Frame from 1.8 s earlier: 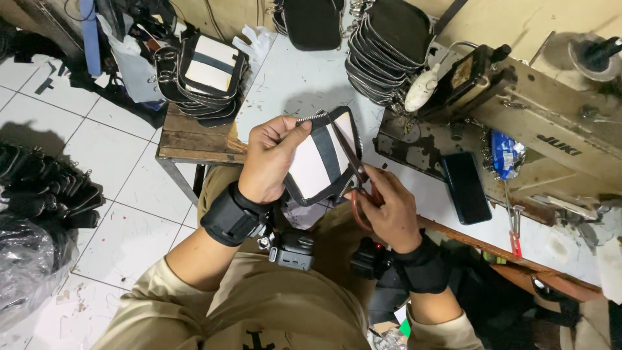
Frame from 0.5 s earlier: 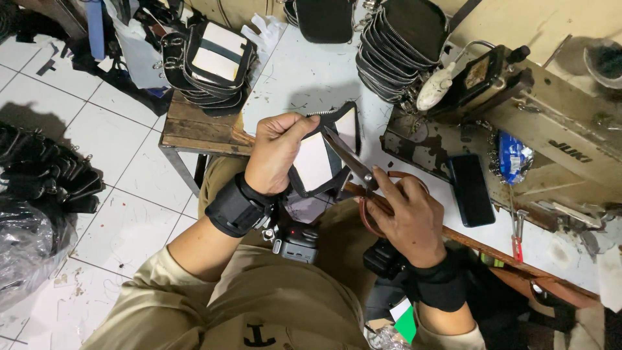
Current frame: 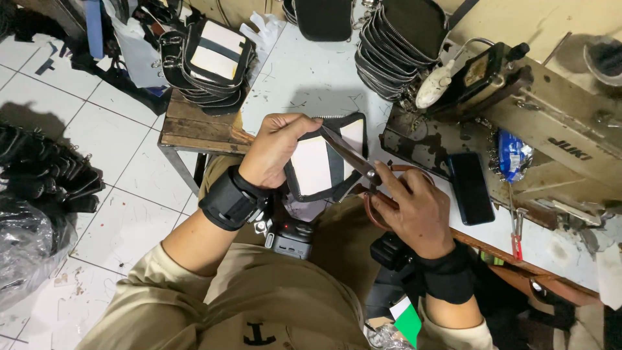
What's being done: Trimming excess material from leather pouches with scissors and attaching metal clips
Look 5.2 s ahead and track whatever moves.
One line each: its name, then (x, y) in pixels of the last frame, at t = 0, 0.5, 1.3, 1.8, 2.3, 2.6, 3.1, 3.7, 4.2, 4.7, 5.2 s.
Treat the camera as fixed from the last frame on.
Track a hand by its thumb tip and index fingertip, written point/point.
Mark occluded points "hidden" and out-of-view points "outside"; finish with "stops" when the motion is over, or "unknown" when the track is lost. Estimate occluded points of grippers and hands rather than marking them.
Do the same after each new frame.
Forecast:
large metal scissors with reddish-brown handles: (370, 174) (379, 171) (404, 153) (407, 152) (405, 152) (404, 153) (405, 153) (408, 153) (408, 147) hidden hidden
black zippered pouch with white striped lining: (326, 157) (328, 161) (392, 58) outside stops
black zippered pouch with white striped lining: (323, 16) (323, 16) (323, 16) (323, 16) (323, 16) (325, 11) (328, 5) outside (324, 124) (390, 172) (410, 190)
small stack of black pouches with metal clips: hidden hidden hidden hidden hidden hidden hidden outside outside outside (326, 11)
right hand: (374, 194)/(375, 166) (384, 191)/(386, 161) (404, 175)/(411, 156) (401, 173)/(412, 154) (399, 170)/(411, 152) (401, 171)/(411, 153) (400, 171)/(412, 154) (403, 170)/(416, 154) (403, 165)/(418, 150) (412, 169)/(402, 171) (428, 190)/(426, 182)

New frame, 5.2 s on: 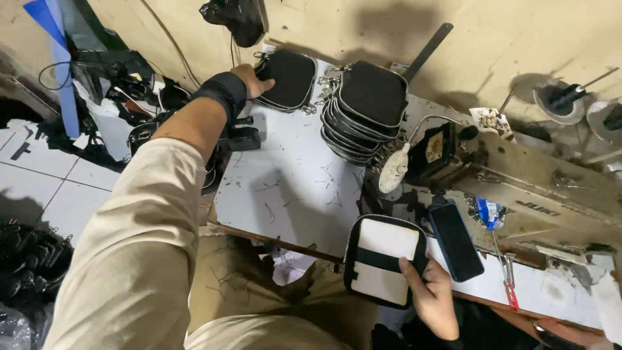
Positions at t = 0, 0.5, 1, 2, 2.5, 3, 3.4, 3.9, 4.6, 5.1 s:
black zippered pouch with white striped lining: (386, 261) (389, 261) (362, 267) (299, 282) (297, 278) (295, 279) (295, 283) (294, 284) (290, 298) (289, 297)
small stack of black pouches with metal clips: (286, 81) (276, 112) (282, 167) (269, 182) stops
left hand: (276, 82)/(249, 86) (261, 129)/(236, 126) (267, 179)/(245, 162) (286, 234)/(283, 223) (279, 226)/(278, 219) (281, 237)/(281, 227) (284, 240)/(282, 228) (286, 233)/(285, 223) (291, 245)/(292, 234) (289, 242)/(290, 233)
right hand: (403, 260)/(401, 249) (407, 261)/(404, 251) (384, 246)/(376, 237) (338, 235)/(354, 211) (347, 226)/(344, 225) (343, 227)/(341, 226) (336, 228)/(338, 214) (347, 239)/(338, 239) (327, 245)/(324, 238) (330, 244)/(330, 240)

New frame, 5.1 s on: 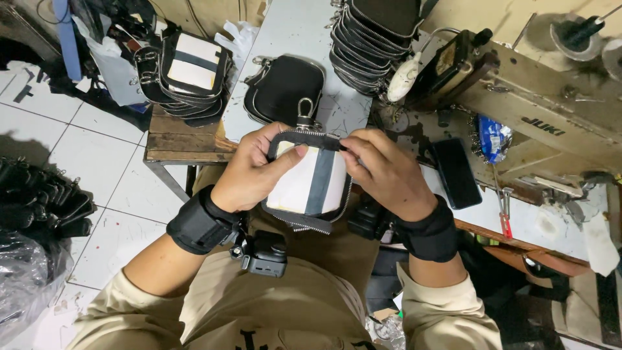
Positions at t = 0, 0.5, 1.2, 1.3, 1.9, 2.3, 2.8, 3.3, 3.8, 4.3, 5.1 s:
left hand: (305, 146)/(306, 138) (307, 146)/(307, 141) (305, 147)/(305, 141) (304, 147)/(304, 141) (310, 151)/(313, 141) (310, 153)/(315, 143) (310, 154)/(314, 141) (313, 153)/(311, 148) (313, 155)/(310, 149) stops
right hand: (344, 147)/(344, 144) (347, 149)/(347, 145) (346, 149)/(342, 145) (358, 145)/(353, 144) (326, 167)/(312, 160) (346, 147)/(334, 142) (335, 152)/(333, 147) (351, 146)/(334, 143) (337, 149)/(332, 143) (338, 151)/(334, 150) (332, 151)/(331, 151)

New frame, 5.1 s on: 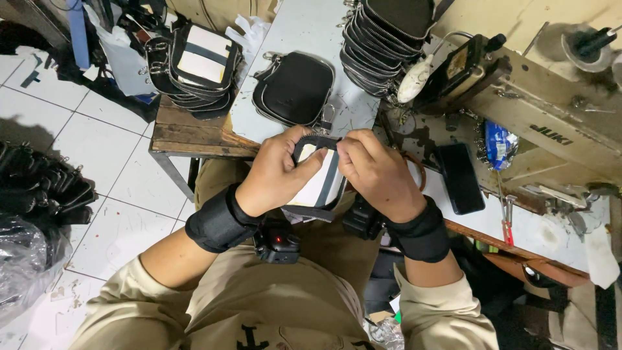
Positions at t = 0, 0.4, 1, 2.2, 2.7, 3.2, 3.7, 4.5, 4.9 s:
black zippered pouch with white striped lining: (315, 176) (313, 176) (315, 176) (316, 177) (317, 174) (316, 169) (317, 177) (310, 168) (306, 164)
left hand: (325, 152)/(320, 150) (320, 153)/(321, 146) (321, 148)/(322, 144) (323, 147)/(323, 145) (308, 142)/(312, 137) (306, 138)/(302, 138) (316, 149)/(320, 139) (297, 138)/(298, 131) (291, 132)/(289, 125)
right hand: (342, 149)/(341, 149) (340, 149)/(341, 146) (347, 148)/(346, 145) (344, 146)/(342, 139) (396, 142)/(403, 131) (378, 157)/(384, 140) (345, 148)/(340, 146) (394, 157)/(400, 146) (400, 179)/(407, 156)

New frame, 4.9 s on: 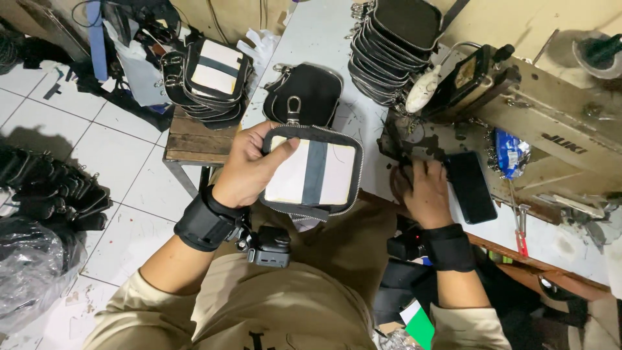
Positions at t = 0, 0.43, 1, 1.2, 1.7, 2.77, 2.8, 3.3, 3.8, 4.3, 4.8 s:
large metal scissors with reddish-brown handles: (403, 158) (412, 166) (376, 190) stops
black zippered pouch with white striped lining: (312, 171) (312, 169) (317, 166) (316, 166) (319, 168) (318, 165) (319, 165) (319, 164) (322, 168) stops
right hand: (408, 186)/(415, 163) (412, 192)/(421, 167) (375, 214)/(377, 179) (375, 212)/(377, 178) (374, 210)/(376, 177) (374, 211)/(378, 179) stops

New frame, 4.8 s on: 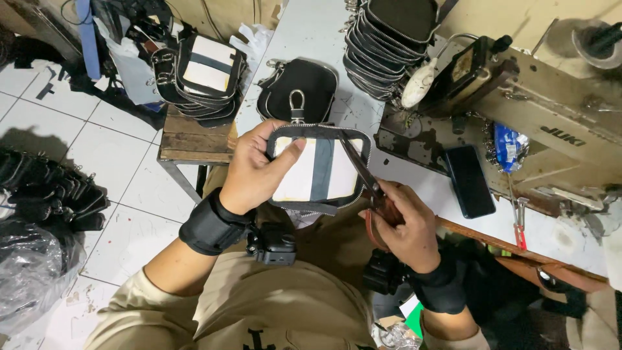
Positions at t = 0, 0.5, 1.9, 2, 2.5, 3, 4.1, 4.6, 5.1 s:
large metal scissors with reddish-brown handles: (372, 186) (358, 187) (357, 188) (357, 187) (357, 188) (357, 186) (380, 149) (381, 160) (381, 160)
black zippered pouch with white striped lining: (319, 168) (315, 167) (318, 167) (317, 167) (316, 167) (316, 165) (306, 154) (337, 146) (358, 100)
left hand: (299, 141)/(300, 129) (300, 143)/(301, 131) (302, 141)/(303, 130) (302, 141)/(302, 130) (301, 141)/(301, 129) (302, 143)/(303, 131) (294, 129)/(292, 117) (329, 150)/(334, 150) (306, 136)/(293, 111)
right hand: (368, 207)/(376, 177) (363, 208)/(366, 178) (358, 209)/(361, 179) (358, 208)/(361, 179) (361, 211)/(363, 181) (361, 208)/(364, 179) (387, 166)/(391, 147) (357, 167)/(379, 117) (398, 124)/(390, 121)

